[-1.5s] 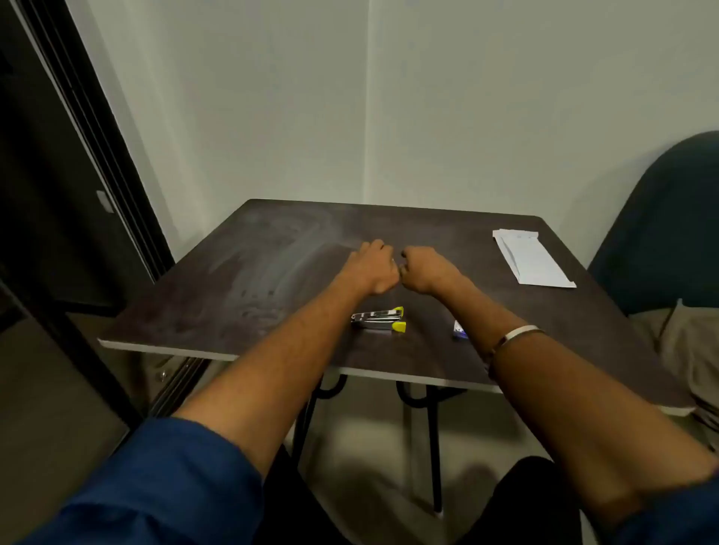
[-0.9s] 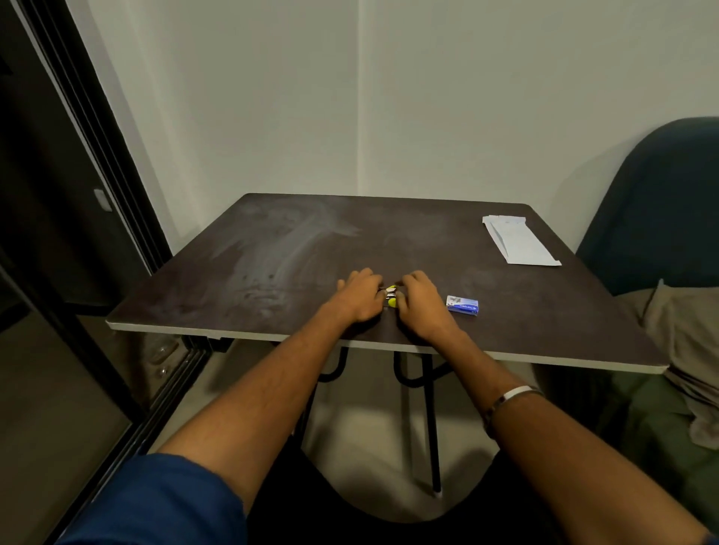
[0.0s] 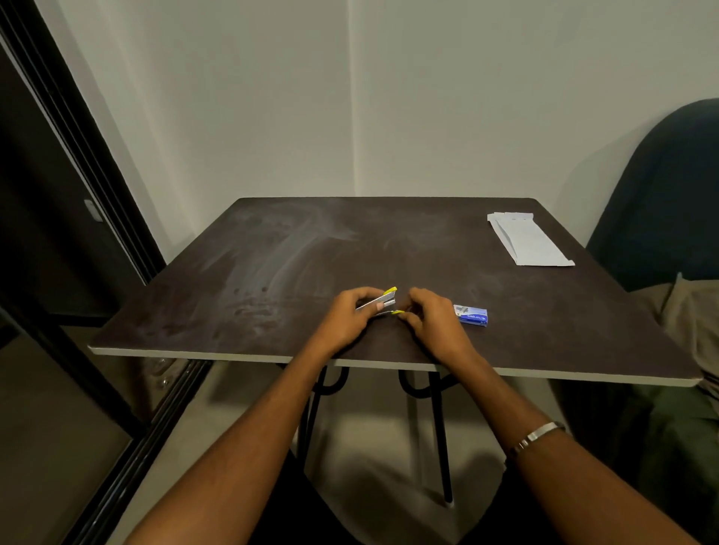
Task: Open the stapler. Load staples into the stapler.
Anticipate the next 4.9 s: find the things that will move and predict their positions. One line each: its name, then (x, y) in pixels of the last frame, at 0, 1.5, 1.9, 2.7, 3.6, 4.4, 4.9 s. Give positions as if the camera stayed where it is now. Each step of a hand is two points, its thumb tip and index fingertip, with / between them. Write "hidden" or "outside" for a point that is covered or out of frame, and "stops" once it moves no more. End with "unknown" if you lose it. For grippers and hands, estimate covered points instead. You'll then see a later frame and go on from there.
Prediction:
metal stapler with yellow tips: (380, 303) (360, 302) (358, 301) (361, 304) (367, 311) (373, 313) (375, 315)
left hand: (381, 303)/(387, 295) (359, 295)/(361, 279) (361, 292)/(360, 274) (357, 293)/(357, 277) (341, 308)/(337, 291) (378, 318)/(376, 303) (381, 311)/(380, 304)
right hand: (402, 315)/(405, 315) (363, 283)/(360, 272) (359, 281)/(359, 273) (375, 285)/(375, 280) (410, 313)/(412, 312) (413, 313)/(415, 311) (415, 314)/(416, 316)

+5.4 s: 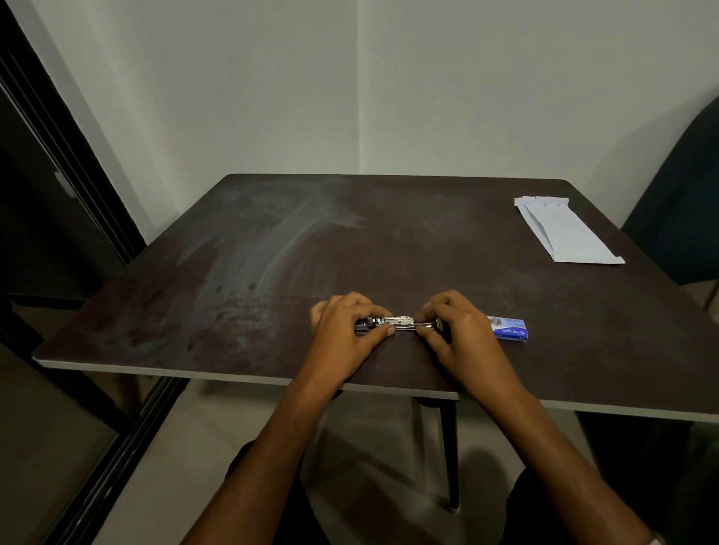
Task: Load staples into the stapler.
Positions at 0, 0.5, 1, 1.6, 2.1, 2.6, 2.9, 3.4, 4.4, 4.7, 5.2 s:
tiny chunk of staples: hidden hidden hidden hidden hidden hidden hidden hidden (405, 317) (411, 321) (417, 352)
right hand: (421, 328)/(419, 324) (403, 325)/(401, 311) (380, 328)/(370, 308) (466, 325)/(437, 320) (451, 325)/(432, 323) (440, 323)/(419, 320) (419, 316)/(400, 317) (404, 315)/(394, 317) (410, 313)/(408, 317) (413, 322)/(406, 319) (420, 349)/(413, 347)

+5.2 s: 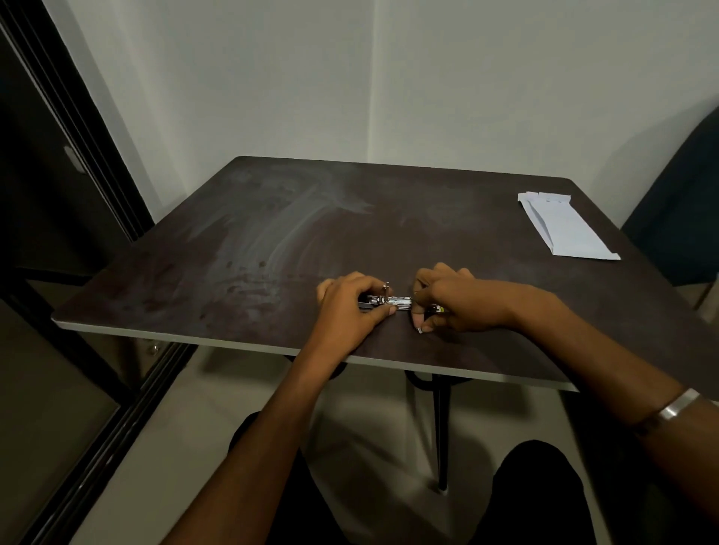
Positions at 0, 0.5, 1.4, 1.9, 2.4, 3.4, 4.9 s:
metal stapler with yellow tips: (386, 302) (379, 301) (350, 304) stops
blue staple box: hidden hidden (529, 310) (521, 309) (519, 309) (516, 303) (509, 308)
left hand: (399, 303)/(392, 289) (409, 304)/(402, 270) (486, 311)/(491, 288) (487, 314)/(489, 287) (485, 314)/(488, 289) stops
right hand: (422, 329)/(415, 327) (450, 303)/(442, 303) (522, 320)/(524, 317) (507, 327)/(517, 309) (519, 319)/(515, 297) (522, 306)/(512, 283) (502, 308)/(489, 297)

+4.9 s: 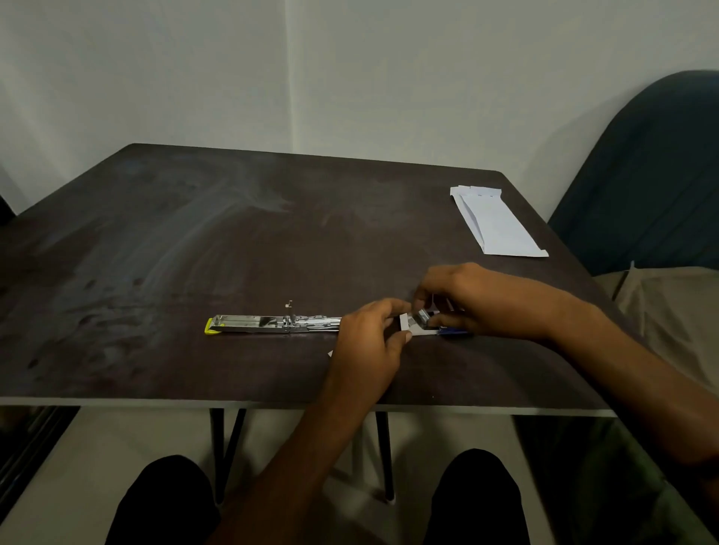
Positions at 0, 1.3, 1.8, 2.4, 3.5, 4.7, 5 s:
metal stapler with yellow tips: (281, 325) (281, 325) (281, 325) (317, 314) stops
blue staple box: (433, 326) (449, 330) stops
silver staple strip: (425, 317) (340, 305) (307, 314) (329, 310) (307, 320) hidden hidden
left hand: (407, 325)/(410, 301) (331, 308)/(329, 293) (297, 315)/(295, 306) (276, 320)/(267, 296) (292, 321)/(291, 311) (291, 321)/(290, 301) (292, 321)/(301, 300)
right hand: (427, 322)/(413, 310) (350, 309)/(333, 298) (312, 320)/(297, 307) (335, 317)/(327, 307) (327, 324)/(320, 318) (353, 335)/(344, 309) (355, 331)/(351, 314)

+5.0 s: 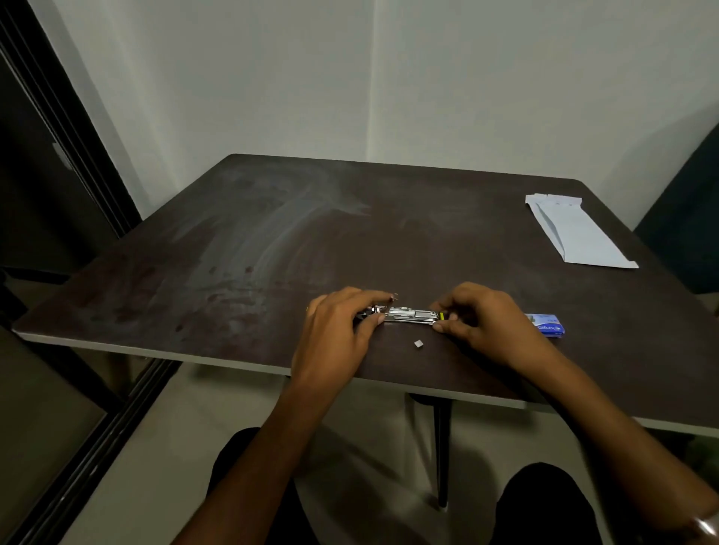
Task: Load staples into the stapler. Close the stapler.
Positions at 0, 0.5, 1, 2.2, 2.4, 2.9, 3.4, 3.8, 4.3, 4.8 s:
metal stapler with yellow tips: (388, 315) (386, 315) (376, 312) (397, 304) (398, 301) (405, 295) (409, 287) (405, 292) stops
left hand: (383, 310)/(392, 292) (379, 316)/(390, 302) (338, 319)/(339, 304) (392, 309)/(396, 291) (396, 310)/(401, 293) (416, 316)/(407, 300) (416, 314)/(405, 287) (408, 312)/(398, 289) (403, 311)/(397, 289) (396, 312)/(397, 292)
right hand: (437, 325)/(433, 309) (437, 325)/(433, 312) (436, 316)/(433, 309) (429, 314)/(424, 293) (428, 310)/(427, 284) (413, 286)/(410, 276) (406, 297)/(409, 264) (398, 307)/(400, 274) (397, 310)/(398, 276) (408, 295)/(418, 257)

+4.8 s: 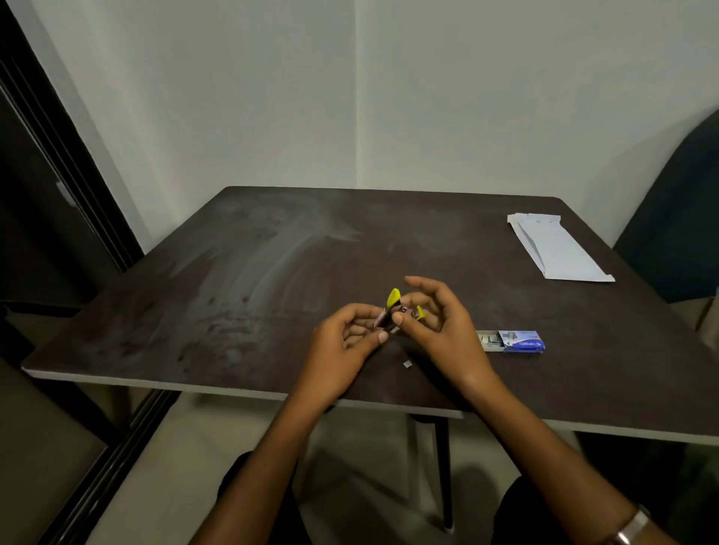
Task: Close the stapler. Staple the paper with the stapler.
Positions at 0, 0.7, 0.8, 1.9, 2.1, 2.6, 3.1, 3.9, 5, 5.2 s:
metal stapler with yellow tips: (394, 314) (365, 333) (362, 333) (335, 336) (335, 336) (335, 336) (335, 336) (335, 336) (372, 325) (380, 298)
folded white paper: (557, 248) (557, 248) (557, 248) (582, 239) (578, 239) (561, 239) (483, 244) (403, 272) (398, 281) (402, 280)
left hand: (385, 335)/(385, 315) (367, 346)/(368, 322) (361, 346)/(365, 321) (557, 268)/(542, 270) (580, 271)/(566, 257) (554, 280)/(548, 275) (474, 284)/(476, 276) (399, 310)/(405, 304) (387, 344)/(382, 313) (393, 309)/(387, 287)
right hand: (395, 319)/(403, 282) (386, 350)/(377, 312) (380, 349)/(374, 313) (558, 271)/(561, 264) (581, 276)/(587, 261) (565, 282)/(565, 278) (499, 286)/(493, 279) (424, 317)/(422, 306) (411, 321)/(397, 310) (407, 315)/(393, 305)

